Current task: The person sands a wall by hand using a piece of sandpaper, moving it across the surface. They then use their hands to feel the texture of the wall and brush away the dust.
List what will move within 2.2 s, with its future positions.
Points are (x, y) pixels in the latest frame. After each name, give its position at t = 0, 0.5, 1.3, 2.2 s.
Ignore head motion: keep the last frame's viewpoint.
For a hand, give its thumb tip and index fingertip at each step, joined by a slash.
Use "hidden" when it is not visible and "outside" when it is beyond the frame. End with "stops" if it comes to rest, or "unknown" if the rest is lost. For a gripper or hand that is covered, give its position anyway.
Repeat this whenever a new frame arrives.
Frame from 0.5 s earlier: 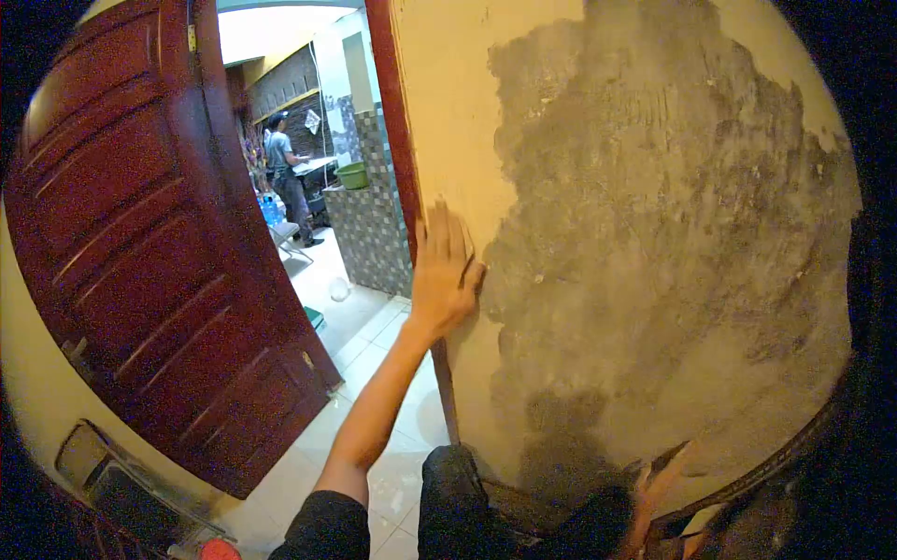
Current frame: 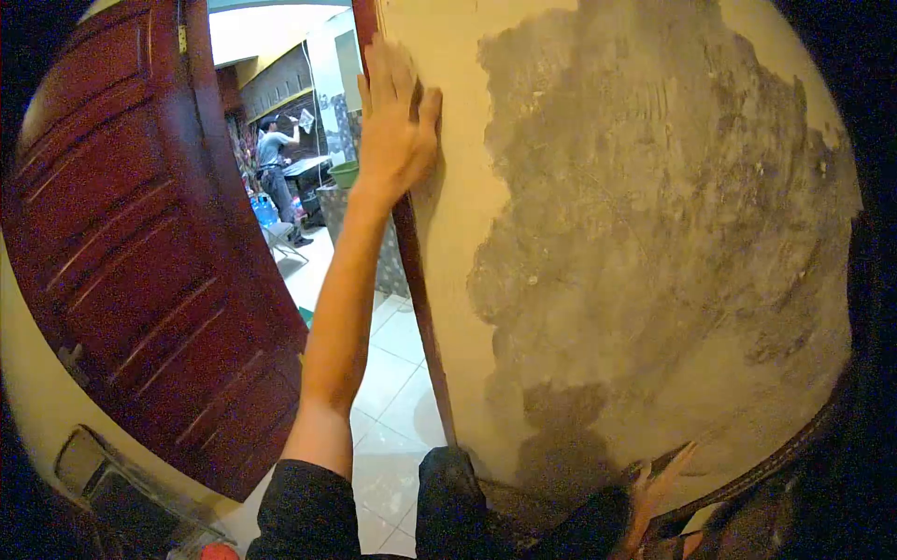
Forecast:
small piece of sandpaper: (398, 67) (421, 210) (418, 152) (394, 54)
left hand: (439, 96)/(405, 47) (438, 221)/(411, 176) (436, 172)/(414, 126) (416, 81)/(402, 42)

